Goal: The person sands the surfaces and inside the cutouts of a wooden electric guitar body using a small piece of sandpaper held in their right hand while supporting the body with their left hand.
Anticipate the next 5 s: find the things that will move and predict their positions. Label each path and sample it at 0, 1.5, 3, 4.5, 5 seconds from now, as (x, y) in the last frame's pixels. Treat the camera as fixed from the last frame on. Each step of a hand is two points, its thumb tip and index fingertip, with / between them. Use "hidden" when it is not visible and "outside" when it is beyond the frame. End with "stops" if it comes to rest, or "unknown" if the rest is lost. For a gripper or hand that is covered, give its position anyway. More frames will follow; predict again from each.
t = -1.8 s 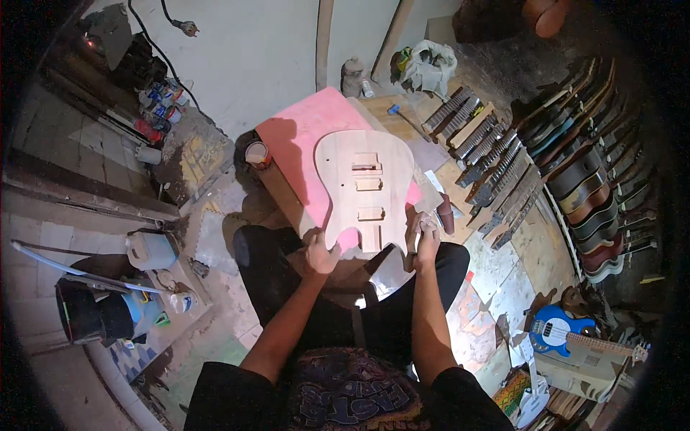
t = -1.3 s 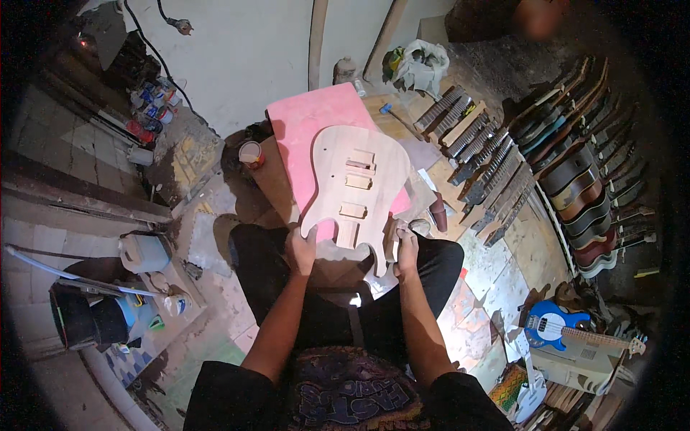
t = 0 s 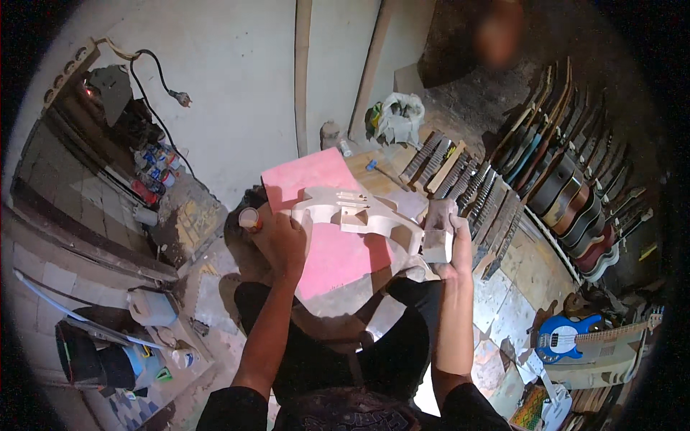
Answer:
unfinished wooden electric guitar body: (354, 209) (332, 232) (332, 240) stops
small piece of sandpaper: (439, 231) (400, 264) (356, 248) (346, 229) (380, 182)
left hand: (296, 215)/(287, 218) (289, 179)/(285, 177) (321, 230)/(303, 213) (323, 233)/(304, 219) (327, 232)/(306, 219)
right hand: (451, 213)/(434, 208) (407, 252)/(397, 249) (356, 250)/(358, 242) (350, 236)/(347, 226) (370, 193)/(378, 182)

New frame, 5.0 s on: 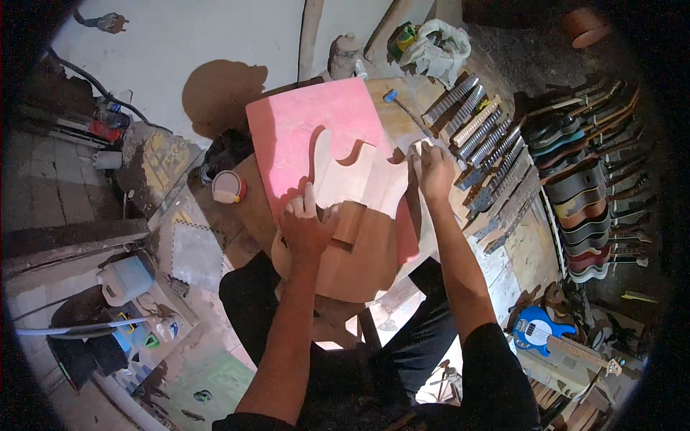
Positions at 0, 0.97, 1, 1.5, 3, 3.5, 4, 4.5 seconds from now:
small piece of sandpaper: (422, 150) (416, 152) (410, 154) (394, 172) (382, 257) (383, 239) (360, 279) (345, 285)
left hand: (337, 208)/(307, 184) (335, 208)/(306, 185) (335, 208)/(305, 185) (331, 208)/(301, 185) (325, 210)/(298, 186) (329, 212)/(301, 186) (323, 214)/(296, 190) (328, 210)/(301, 186)
right hand: (405, 162)/(417, 148) (405, 163)/(415, 154) (400, 168)/(411, 157) (390, 188)/(399, 178) (378, 261)/(383, 244) (381, 244)/(389, 229) (357, 286)/(359, 270) (348, 287)/(353, 269)

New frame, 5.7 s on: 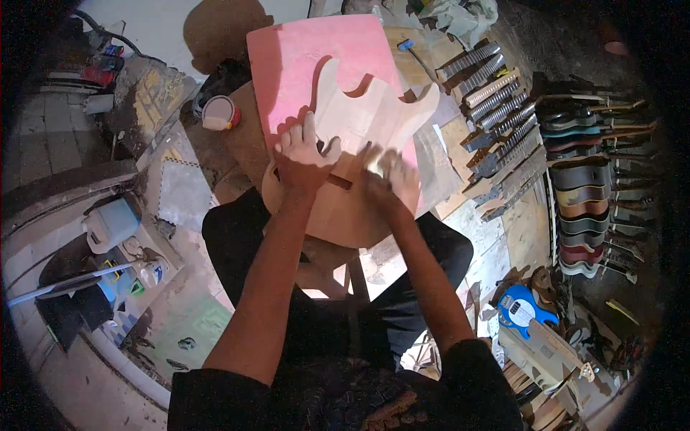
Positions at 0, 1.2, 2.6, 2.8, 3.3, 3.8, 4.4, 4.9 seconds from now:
small piece of sandpaper: (376, 165) (363, 229) (398, 244) (411, 239) (402, 231) stops
left hand: (335, 140)/(309, 114) (334, 139)/(309, 113) (347, 191)/(324, 155) (378, 247)/(375, 207) (298, 188)/(269, 163) (358, 233)/(352, 201) (320, 206)/(279, 182) (321, 207)/(276, 177)
right hand: (370, 185)/(375, 166) (359, 229)/(367, 212) (383, 249)/(401, 239) (401, 240)/(417, 233) (394, 232)/(409, 227) stops

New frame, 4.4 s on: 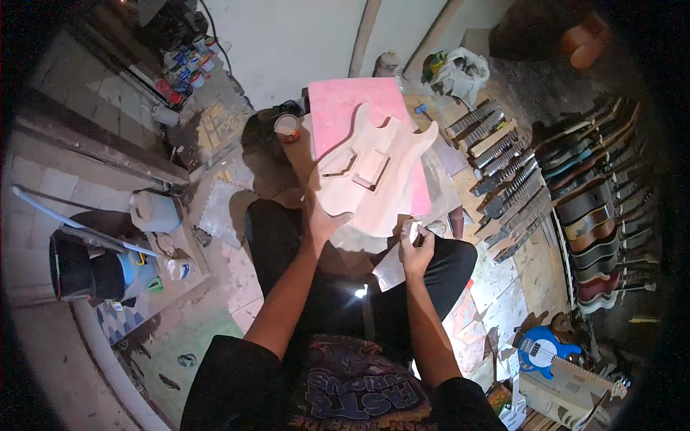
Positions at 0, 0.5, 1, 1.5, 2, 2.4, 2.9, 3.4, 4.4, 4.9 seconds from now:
small piece of sandpaper: (413, 232) (410, 231) (397, 236) (416, 236) (411, 233) (400, 234) (402, 226) (440, 211) (418, 183) (414, 180)
left hand: (345, 209)/(315, 186) (346, 209)/(313, 182) (332, 189)/(311, 167) (387, 234)/(379, 200) (369, 235)/(371, 205) (321, 175)/(309, 157) (322, 164)/(312, 158) (341, 194)/(334, 189) (357, 191)/(341, 166) (367, 190)/(359, 159)
right hand: (404, 233)/(417, 229) (403, 233)/(416, 229) (395, 233)/(403, 227) (411, 236)/(420, 233) (408, 235)/(415, 232) (404, 224)/(404, 221) (405, 219)/(403, 217) (440, 206)/(439, 206) (412, 193)/(422, 178) (404, 190)/(413, 178)

